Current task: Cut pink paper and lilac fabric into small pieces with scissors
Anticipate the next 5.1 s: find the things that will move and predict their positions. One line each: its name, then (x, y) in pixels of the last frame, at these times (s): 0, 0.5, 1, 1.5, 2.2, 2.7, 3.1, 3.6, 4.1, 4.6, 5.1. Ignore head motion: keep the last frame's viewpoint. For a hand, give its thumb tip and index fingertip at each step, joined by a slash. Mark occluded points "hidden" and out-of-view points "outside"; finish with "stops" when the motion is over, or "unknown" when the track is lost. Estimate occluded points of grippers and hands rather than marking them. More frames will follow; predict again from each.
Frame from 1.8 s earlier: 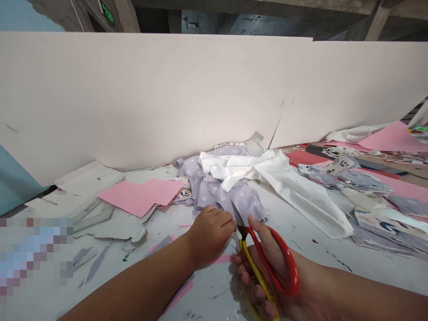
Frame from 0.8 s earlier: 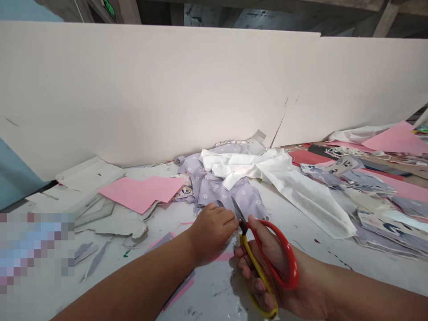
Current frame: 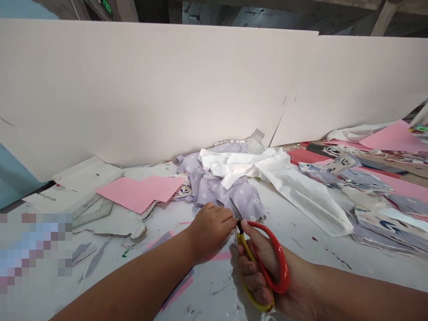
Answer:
red and yellow scissors: (253, 247) (251, 239) (251, 236) (249, 233) (250, 233) (257, 239) (266, 238) (268, 235) (258, 228) (250, 226) (250, 228)
left hand: (230, 227)/(231, 230) (231, 229)/(230, 230) (229, 228)/(230, 229) (232, 229)/(231, 230) (230, 228)/(232, 229) (231, 223)/(231, 225) (226, 202)/(227, 205) (224, 193)/(225, 198) (231, 208)/(231, 213) (230, 217)/(233, 221) (229, 225)/(230, 226)
right hand: (239, 222)/(241, 252) (243, 209)/(240, 245) (242, 207)/(241, 241) (239, 208)/(240, 236) (238, 212)/(243, 237) (249, 209)/(245, 246) (257, 203)/(253, 243) (259, 200)/(255, 238) (250, 197)/(243, 232) (243, 199)/(238, 229) (242, 203)/(239, 232)

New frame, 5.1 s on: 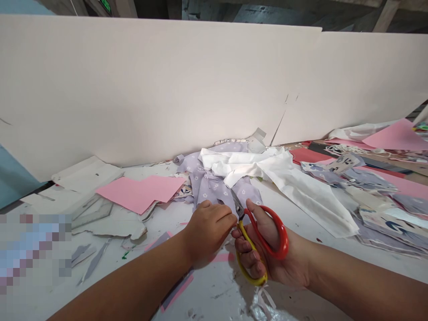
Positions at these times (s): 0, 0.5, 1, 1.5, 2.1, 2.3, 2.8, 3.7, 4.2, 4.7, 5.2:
red and yellow scissors: (253, 230) (251, 232) (249, 234) (267, 247) (298, 220) (282, 191) (278, 196) stops
small pink paper rectangle: (179, 292) (179, 292) (179, 292) (179, 292) (179, 292) (179, 292) (179, 292) (182, 281) (159, 226) (241, 209) (245, 211)
small lilac floral fabric rectangle: (175, 289) (175, 289) (175, 289) (175, 289) (175, 289) (175, 289) (175, 289) (174, 267) (183, 256) (180, 232) (180, 232)
left hand: (231, 226)/(233, 228) (232, 230)/(234, 231) (231, 232)/(233, 232) (228, 219)/(227, 224) (225, 208)/(230, 207) (233, 217)/(237, 198) (215, 198)/(220, 184) (156, 248)/(162, 243) (152, 215)/(154, 218) (237, 190)/(241, 195) (238, 181)/(237, 183)
right hand: (244, 203)/(243, 234) (240, 211)/(245, 236) (239, 213)/(243, 238) (258, 211)/(248, 256) (281, 197)/(282, 226) (269, 180)/(271, 198) (268, 185)/(274, 205) (267, 189)/(271, 206) (269, 187)/(267, 208) (268, 189)/(265, 206) (270, 185)/(262, 205)

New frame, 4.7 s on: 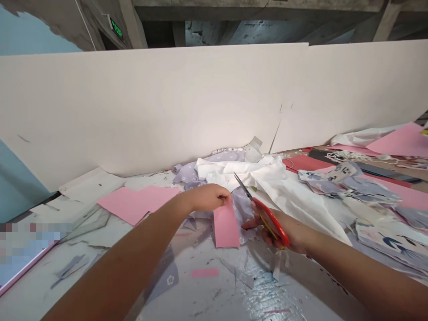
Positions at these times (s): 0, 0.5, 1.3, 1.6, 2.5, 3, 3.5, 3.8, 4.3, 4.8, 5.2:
red and yellow scissors: (262, 211) (263, 212) (263, 215) (262, 215) (268, 218) (266, 214) (267, 210) (264, 213) (265, 210) (263, 214) (258, 220)
small pink paper rectangle: (226, 223) (231, 225) (235, 225) (235, 225) (236, 226) (237, 225) (236, 225) (236, 225) (235, 229) (231, 239) (230, 247)
left hand: (223, 203)/(227, 208) (226, 194)/(226, 195) (235, 242)/(237, 222) (233, 232)/(237, 218) (232, 230)/(238, 215) (237, 236)/(243, 222) (235, 237)/(243, 230) (235, 238)/(244, 229) (236, 247)/(241, 240) (223, 270)/(221, 270) (230, 274)/(233, 265)
right hand: (252, 203)/(251, 220) (254, 198)/(248, 219) (250, 201)/(246, 220) (251, 202)/(247, 219) (253, 214)/(255, 233) (254, 206)/(252, 227) (253, 201)/(253, 219) (252, 203)/(248, 220) (255, 199)/(257, 220) (253, 205)/(253, 225) (246, 213)/(243, 227)

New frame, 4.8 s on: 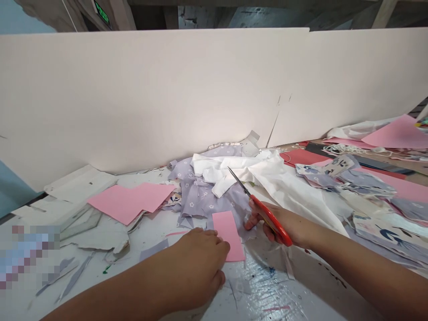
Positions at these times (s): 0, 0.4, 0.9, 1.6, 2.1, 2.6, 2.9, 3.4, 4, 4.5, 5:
red and yellow scissors: (261, 210) (256, 216) (258, 214) (265, 206) (263, 236) (259, 249) (249, 242) (238, 237) (228, 234) stops
small pink paper rectangle: (229, 236) (228, 244) (228, 239) (166, 272) stops
left hand: (221, 269)/(218, 269) (228, 272)/(231, 263) (224, 256)/(224, 260) (209, 209)/(203, 214) (209, 209)/(209, 215) (209, 215)/(205, 224) (208, 216)/(204, 224) (210, 216)/(205, 224) stops
right hand: (251, 201)/(252, 221) (244, 209)/(241, 223) (247, 204)/(242, 219) (250, 198)/(258, 215) (249, 203)/(247, 247) (244, 212)/(245, 261) (239, 210)/(234, 251) (230, 205)/(226, 240) (225, 207)/(218, 237) (221, 208)/(219, 237) (221, 211)/(220, 237)

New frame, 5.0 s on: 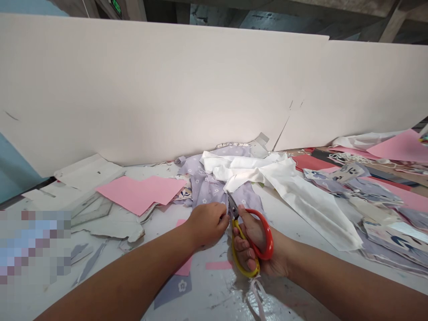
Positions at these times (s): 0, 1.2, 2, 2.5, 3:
red and yellow scissors: (246, 232) (287, 242) (315, 243) (330, 269) (350, 305)
left hand: (227, 215)/(221, 221) (215, 211)/(214, 215) (247, 240)/(241, 235) (242, 225)/(240, 229) (243, 229)/(240, 231)
right hand: (238, 207)/(239, 233) (274, 207)/(269, 249) (295, 207)/(289, 246) unknown

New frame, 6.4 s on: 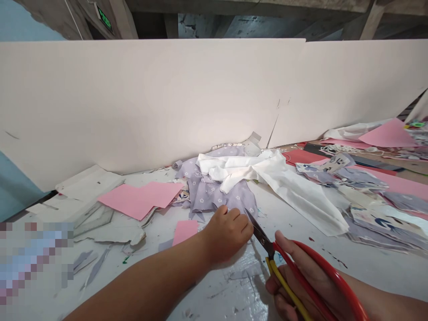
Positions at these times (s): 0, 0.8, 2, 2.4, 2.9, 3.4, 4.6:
red and yellow scissors: (294, 272) (295, 271) (286, 274) (287, 269) (279, 259) (276, 260) (275, 252)
right hand: (272, 246)/(278, 295) (275, 235)/(283, 285) (265, 253)/(280, 297) (269, 230)/(267, 279) (264, 221)/(259, 264) (257, 232)/(262, 266) (260, 215)/(259, 255)

